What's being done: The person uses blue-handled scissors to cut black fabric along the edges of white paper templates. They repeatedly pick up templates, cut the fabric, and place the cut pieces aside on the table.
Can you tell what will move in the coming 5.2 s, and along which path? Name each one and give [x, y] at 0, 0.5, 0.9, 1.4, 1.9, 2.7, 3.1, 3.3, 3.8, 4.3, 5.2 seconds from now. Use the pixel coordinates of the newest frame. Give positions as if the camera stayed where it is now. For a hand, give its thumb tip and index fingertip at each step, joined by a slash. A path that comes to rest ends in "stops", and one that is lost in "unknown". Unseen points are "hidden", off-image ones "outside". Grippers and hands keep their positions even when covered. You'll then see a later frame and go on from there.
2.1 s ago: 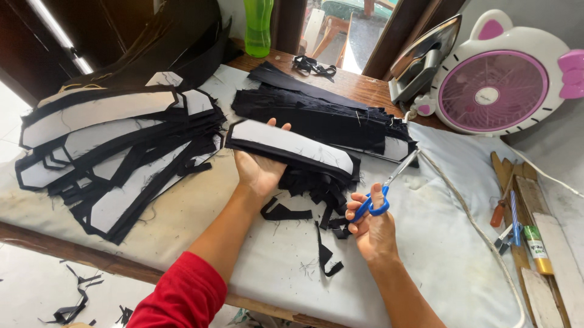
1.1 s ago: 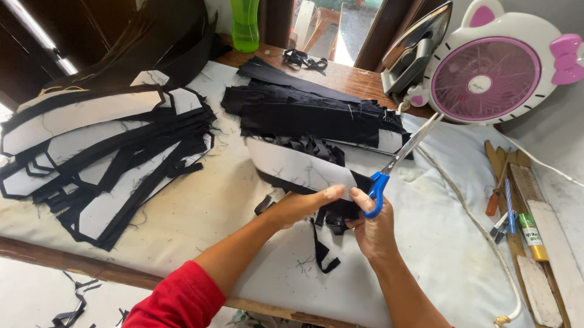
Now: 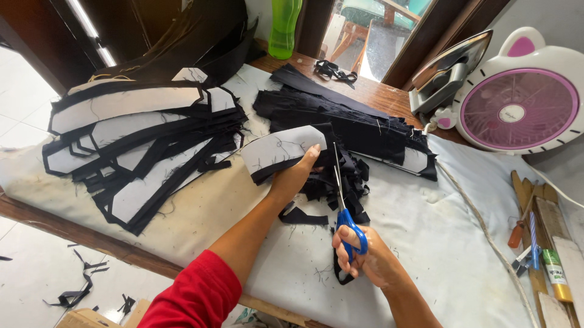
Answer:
black fabric piece with white template: [285, 152] [280, 149] [291, 152] [286, 153] [292, 153] [290, 154] [288, 153] [290, 154] [280, 145] [283, 139] [283, 139]
left hand: [317, 147]/[317, 145] [314, 144]/[309, 140] [326, 154]/[326, 151] [323, 151]/[323, 149] [329, 156]/[330, 160] [329, 156]/[328, 154] [326, 153]/[328, 152] [330, 156]/[330, 155] [319, 153]/[322, 157] [322, 165]/[316, 174] [322, 165]/[315, 175]

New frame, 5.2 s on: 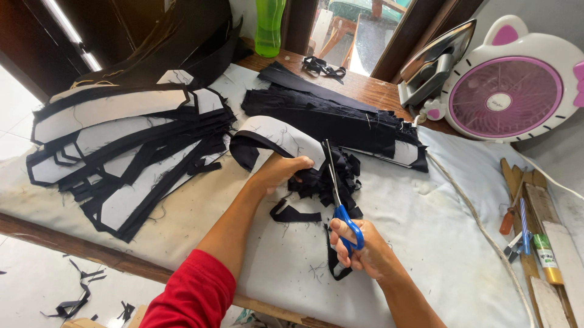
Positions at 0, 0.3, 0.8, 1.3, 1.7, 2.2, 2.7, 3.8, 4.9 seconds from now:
blue-handled scissors: [339, 204] [338, 206] [337, 207] [339, 205] [332, 209] [339, 203] [340, 204] [329, 212] [333, 207]
black fabric piece with white template: [272, 138] [272, 136] [269, 135] [265, 131] [270, 122] [281, 127] [283, 128] [278, 118] [269, 114]
left hand: [312, 162]/[306, 172] [310, 160]/[305, 169] [308, 158]/[302, 166] [301, 151]/[301, 155] [298, 153]/[299, 158] [318, 162]/[320, 168] [321, 164]/[324, 169] [298, 144]/[292, 144] [284, 125]/[280, 116]
right hand: [330, 220]/[334, 242] [329, 220]/[335, 243] [327, 223]/[336, 244] [329, 222]/[333, 243] [330, 227]/[328, 249] [331, 219]/[332, 243] [330, 218]/[332, 243] [323, 229]/[328, 253] [324, 224]/[328, 247]

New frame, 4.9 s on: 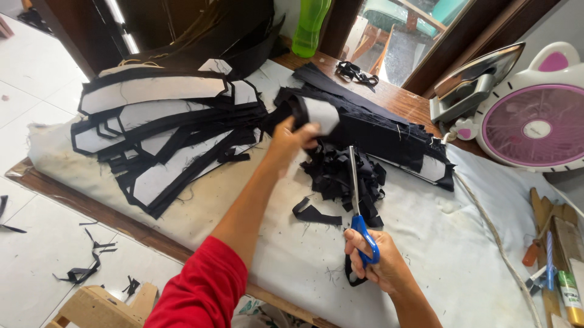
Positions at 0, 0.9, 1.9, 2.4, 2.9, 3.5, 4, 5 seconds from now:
blue-handled scissors: [357, 214] [406, 202] [425, 206] [428, 206] [423, 206] [421, 207] [406, 203] [377, 209]
black fabric piece with white template: [303, 114] [171, 100] stops
black fabric piece with white template: [370, 137] [370, 137] [344, 130] [347, 145] [297, 144] [290, 151] [272, 146] [325, 181]
left hand: [319, 126]/[314, 117] [325, 134]/[331, 132] [321, 119]/[325, 93] [340, 129]/[335, 131] [286, 134]/[288, 117] [278, 169]/[269, 166] [348, 157]/[359, 157] [358, 163]/[383, 178]
right hand: [346, 230]/[348, 253] [390, 206]/[379, 224] [407, 203]/[391, 219] [410, 203]/[393, 219] [406, 204]/[390, 219] [402, 205]/[388, 219] [389, 210]/[372, 217] [371, 219]/[351, 237]

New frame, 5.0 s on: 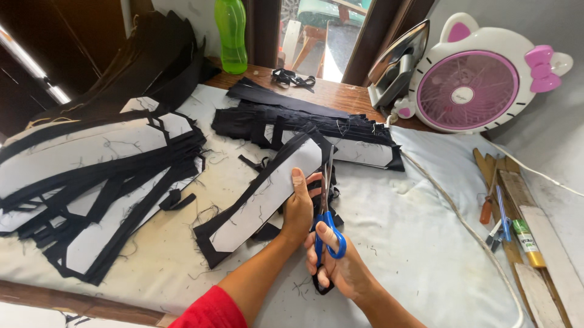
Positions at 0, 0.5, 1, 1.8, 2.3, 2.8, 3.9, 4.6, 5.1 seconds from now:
blue-handled scissors: [325, 210] [328, 208] [328, 210] [321, 216] [312, 220] [313, 215] [314, 217] [320, 213] [321, 213]
black fabric piece with white template: [266, 197] [269, 196] [268, 195] [258, 186] [244, 171] [237, 167] [247, 172] [250, 181] [252, 179]
left hand: [292, 171]/[325, 178] [298, 174]/[327, 183] [294, 172]/[327, 181] [297, 163]/[308, 170] [263, 172]/[260, 181] [268, 163]/[275, 174] [281, 170]/[271, 185] [290, 179]/[287, 193] [291, 178]/[295, 189]
right hand: [321, 223]/[307, 245] [322, 219]/[310, 243] [318, 222]/[314, 245] [317, 224]/[308, 253] [311, 233]/[303, 261] [314, 233]/[306, 259] [313, 232]/[306, 258] [314, 226]/[311, 254] [315, 227]/[310, 252]

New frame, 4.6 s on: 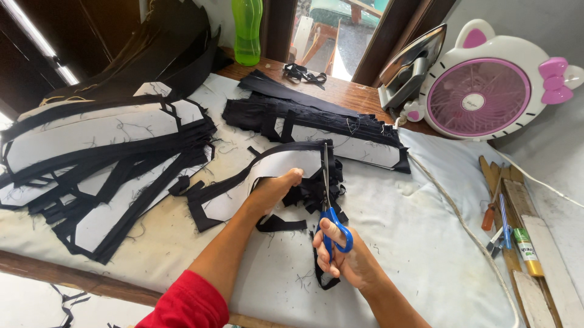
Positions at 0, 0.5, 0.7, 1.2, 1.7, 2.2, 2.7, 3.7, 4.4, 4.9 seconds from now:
blue-handled scissors: [328, 208] [329, 207] [334, 205] [335, 204] [347, 201] [337, 200] [313, 216] [311, 220] [311, 220] [329, 206]
black fabric piece with white template: [260, 171] [261, 170] [268, 178] [266, 180] [267, 179] [271, 161] [245, 145] [243, 145] [243, 144] [275, 148]
left hand: [300, 172]/[296, 186] [301, 172]/[302, 183] [308, 180]/[310, 191] [310, 183]/[307, 197] [308, 181]/[309, 194] [296, 167]/[301, 171] [273, 145]/[282, 148] [271, 145]/[280, 150] [271, 144]/[279, 151] [295, 175]/[302, 179]
right hand: [322, 220]/[316, 247] [322, 220]/[316, 245] [326, 216]/[318, 240] [327, 213]/[319, 240] [335, 209]/[323, 228] [334, 215]/[321, 231] [315, 235]/[313, 258] [308, 238]/[314, 261] [306, 240]/[315, 260] [321, 222]/[321, 242]

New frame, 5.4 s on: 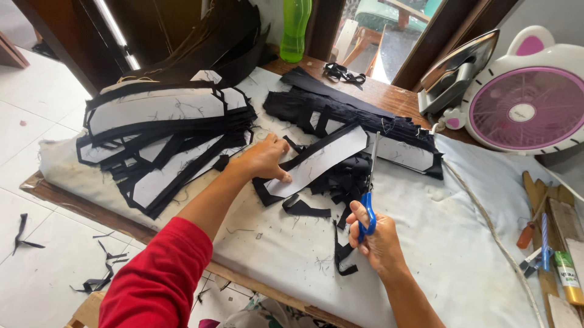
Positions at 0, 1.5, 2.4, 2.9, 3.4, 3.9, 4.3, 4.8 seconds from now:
blue-handled scissors: [368, 193] [347, 201] [345, 203] [344, 202] [347, 201] stops
black fabric piece with white template: [312, 162] [273, 144] [270, 153] [268, 152] [271, 157] stops
left hand: [291, 183]/[287, 153] [321, 143]/[322, 140] [322, 148]/[330, 152] [321, 147]/[331, 152] [327, 153]/[335, 161] [325, 152]/[334, 158] [329, 155]/[335, 163] [329, 154]/[334, 164]
right hand: [353, 202]/[350, 222] [344, 216]/[332, 236] [339, 217]/[336, 239] [335, 218]/[336, 240] [340, 215]/[338, 239] stops

